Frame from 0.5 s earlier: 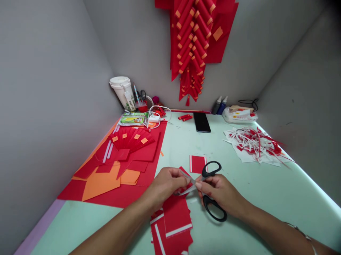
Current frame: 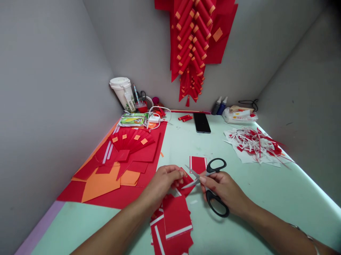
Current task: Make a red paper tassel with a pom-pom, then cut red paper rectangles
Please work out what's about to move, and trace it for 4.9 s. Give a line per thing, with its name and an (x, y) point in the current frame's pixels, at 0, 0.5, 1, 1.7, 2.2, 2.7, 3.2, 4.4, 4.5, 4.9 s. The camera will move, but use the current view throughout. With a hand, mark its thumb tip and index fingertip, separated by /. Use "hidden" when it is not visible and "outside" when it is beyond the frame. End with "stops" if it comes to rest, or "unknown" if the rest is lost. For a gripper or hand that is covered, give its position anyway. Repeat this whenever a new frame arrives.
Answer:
black-handled scissors: (202, 178) (205, 175) (206, 176) (212, 160) (212, 157) (203, 173) (193, 170) (189, 166) (186, 169) (192, 167)
red paper rectangle with one white strip: (185, 183) (185, 184) (186, 184) (185, 185) (177, 168) (197, 198) (191, 186) (177, 174) (179, 179) (183, 180)
left hand: (185, 173)/(186, 179) (189, 183)/(188, 188) (182, 183)/(184, 187) (183, 180)/(174, 176) (179, 167)/(176, 158) (199, 192)/(196, 187) (192, 178)/(189, 174) (178, 175)/(181, 176) (177, 181)/(184, 182) (185, 185)/(190, 188)
right hand: (198, 176)/(203, 191) (200, 172)/(205, 187) (202, 174)/(208, 189) (210, 163)/(209, 163) (209, 167)/(205, 160) (209, 172)/(201, 171) (207, 180)/(193, 166) (185, 175)/(177, 160) (182, 174)/(175, 159) (185, 171)/(177, 166)

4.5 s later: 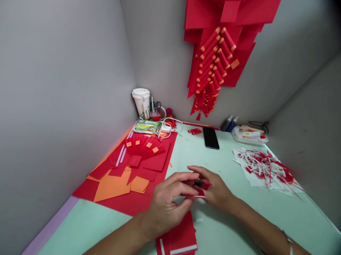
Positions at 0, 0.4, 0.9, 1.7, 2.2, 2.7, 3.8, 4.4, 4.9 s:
black-handled scissors: (198, 183) (205, 182) (202, 163) (193, 164) (205, 163) (202, 164) (203, 164) (209, 165) (193, 170)
red paper rectangle with one white strip: (194, 193) (198, 194) (176, 166) (180, 174) (192, 172) (191, 174) (192, 174) (194, 172) (173, 161)
left hand: (192, 194)/(199, 197) (200, 199)/(205, 203) (174, 159)/(176, 157) (181, 169)/(178, 158) (174, 168)/(176, 170) (174, 166)/(180, 168) (178, 163)/(179, 166) (188, 175)/(187, 165) (171, 158)/(171, 163)
right hand: (193, 187)/(188, 171) (197, 185)/(191, 179) (205, 169)/(198, 160) (202, 184)/(194, 161) (202, 172)/(203, 160) (200, 175)/(200, 163) (201, 174)/(202, 163) (203, 173)/(206, 161) (204, 176)/(192, 168)

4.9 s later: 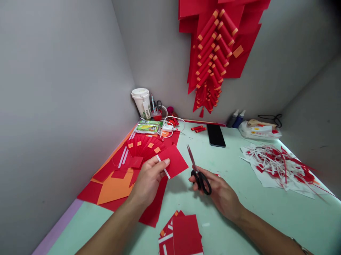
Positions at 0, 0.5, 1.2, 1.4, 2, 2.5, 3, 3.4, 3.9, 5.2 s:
black-handled scissors: (196, 170) (192, 178) (192, 178) (192, 178) (191, 179) (194, 176) stops
red paper rectangle with one white strip: (172, 162) (167, 158) (166, 158) (165, 158) (163, 157) (165, 157) (167, 157) stops
left hand: (170, 159)/(170, 164) (165, 156)/(165, 161) (164, 156)/(164, 161) (164, 156)/(164, 161) (162, 156)/(163, 159) (165, 155)/(163, 161) (168, 158)/(166, 163) (169, 158)/(168, 163) (170, 158)/(170, 161) (170, 158)/(170, 161)
right hand: (207, 177)/(194, 168) (197, 190)/(191, 175) (196, 186)/(190, 177) (196, 187)/(190, 177) (196, 187)/(189, 178) (199, 185)/(192, 173) stops

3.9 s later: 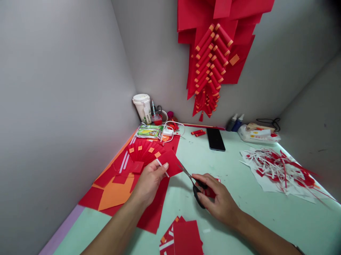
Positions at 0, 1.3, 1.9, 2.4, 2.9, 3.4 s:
black-handled scissors: (193, 180) (194, 179) (194, 179) (193, 179) (193, 179) (201, 169)
red paper rectangle with one white strip: (170, 163) (171, 163) (171, 163) (170, 163) (170, 163) (177, 170)
left hand: (171, 164)/(171, 166) (171, 164)/(171, 166) (172, 164)/(171, 166) (172, 164)/(170, 166) (172, 164)/(172, 166) (177, 169)/(180, 167)
right hand: (200, 195)/(192, 177) (201, 193)/(192, 177) (201, 192)/(192, 177) (201, 193)/(193, 177) (201, 193)/(192, 177) (204, 180)/(199, 166)

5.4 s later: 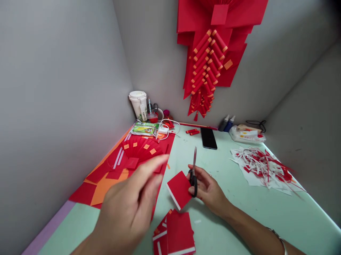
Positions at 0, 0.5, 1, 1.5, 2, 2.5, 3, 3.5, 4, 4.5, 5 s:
black-handled scissors: (193, 172) (211, 156) (216, 151) (196, 169) (199, 162) (195, 165) (199, 164) (203, 160) (203, 159) (196, 167) (193, 171)
red paper rectangle with one white strip: (180, 190) (176, 227) stops
red paper rectangle with two white strips: (203, 182) (203, 182) (202, 177) (187, 175) (185, 169) (182, 166) (185, 172) (190, 165) (190, 167) (184, 178) (183, 177)
right hand: (189, 191)/(188, 168) (211, 164)/(206, 154) (215, 157)/(211, 150) (192, 181)/(191, 163) (195, 172)/(195, 159) (193, 175)/(191, 161) (194, 173)/(195, 159) (198, 167)/(200, 156) (198, 167)/(200, 156) (191, 178)/(193, 163) (190, 182)/(190, 167)

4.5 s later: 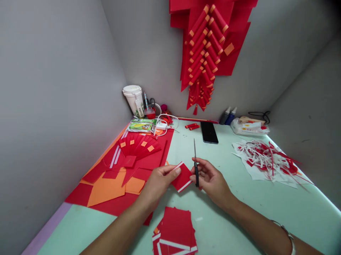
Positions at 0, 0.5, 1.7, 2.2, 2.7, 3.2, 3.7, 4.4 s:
black-handled scissors: (196, 164) (193, 167) (195, 166) (194, 166) (200, 161) (197, 164) (191, 169) (191, 174)
red paper rectangle with two white strips: (182, 177) (182, 176) (186, 175) (185, 176) (188, 168) (184, 172) (170, 162) (168, 161)
left hand: (182, 168)/(185, 168) (183, 170)/(185, 167) (166, 187)/(166, 187) (166, 191)/(166, 194) (172, 164)/(173, 164) (183, 169)/(186, 173) (166, 159)/(172, 158) (167, 157)/(171, 156)
right hand: (191, 176)/(193, 159) (190, 180)/(190, 163) (190, 174)/(191, 163) (189, 175)/(190, 163) (194, 167)/(195, 158) (191, 173)/(192, 161) (193, 180)/(188, 167) (192, 186)/(185, 170)

